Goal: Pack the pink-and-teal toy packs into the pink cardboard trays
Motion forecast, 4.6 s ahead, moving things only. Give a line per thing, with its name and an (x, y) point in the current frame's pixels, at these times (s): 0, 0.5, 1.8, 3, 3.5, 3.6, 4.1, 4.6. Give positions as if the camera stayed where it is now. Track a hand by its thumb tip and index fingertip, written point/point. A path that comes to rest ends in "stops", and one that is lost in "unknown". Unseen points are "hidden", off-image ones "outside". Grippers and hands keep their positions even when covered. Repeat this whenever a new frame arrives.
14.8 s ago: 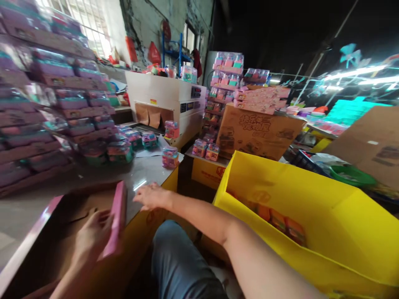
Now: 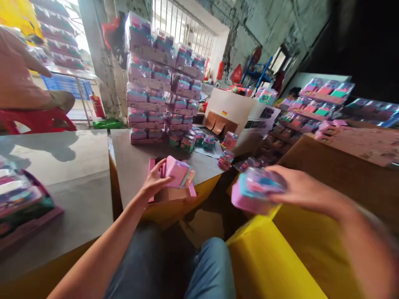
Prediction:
pink cardboard tray: (171, 188) (171, 188) (172, 188) (168, 193) (166, 196) (168, 193) (166, 193) (165, 187)
lilac-and-teal toy pack: (179, 173) (164, 160) (165, 163) (162, 164) (161, 161) stops
lilac-and-teal toy pack: (257, 191) (203, 167) stops
left hand: (176, 178)/(170, 160) (158, 161)/(160, 156) (149, 171)/(151, 170) (152, 171)/(151, 167) unknown
right hand: (247, 184)/(245, 169) (193, 157)/(199, 152) (167, 165)/(164, 149) (157, 171)/(164, 161) (163, 173)/(164, 163) (178, 162)/(179, 156) (185, 165)/(184, 165) (206, 157)/(211, 156)

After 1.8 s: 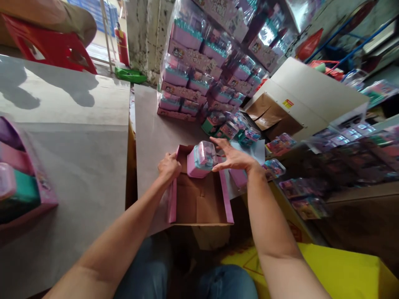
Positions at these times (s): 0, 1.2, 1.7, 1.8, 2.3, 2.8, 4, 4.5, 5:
pink cardboard tray: (200, 193) (192, 197) (187, 198) (191, 197) (187, 194) (186, 184) (182, 187) (188, 189) (186, 190)
lilac-and-teal toy pack: (201, 159) (192, 154) (192, 151) (192, 150) (197, 153) stops
lilac-and-teal toy pack: (240, 176) (240, 176) (240, 176) (240, 176) (240, 176) (243, 171) hidden (224, 158) (216, 160)
right hand: (209, 169)/(208, 140) (187, 167)/(197, 153) (193, 169)/(197, 156) (215, 161)/(219, 152) (221, 165)/(218, 163) (257, 167)/(261, 166) unknown

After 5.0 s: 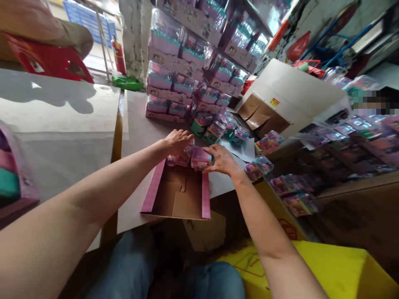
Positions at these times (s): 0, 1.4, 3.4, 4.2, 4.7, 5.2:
lilac-and-teal toy pack: (178, 152) (161, 155) (169, 149) (163, 143) stops
lilac-and-teal toy pack: (201, 159) (185, 157) (198, 151) (192, 149) stops
left hand: (187, 158)/(193, 137) (170, 156)/(185, 136) (145, 173)/(152, 169) (180, 142)/(183, 136) stops
right hand: (203, 169)/(203, 148) (182, 153)/(185, 141) (182, 170)/(184, 170) (181, 162)/(186, 161) (182, 156)/(193, 139) (182, 156)/(195, 140)

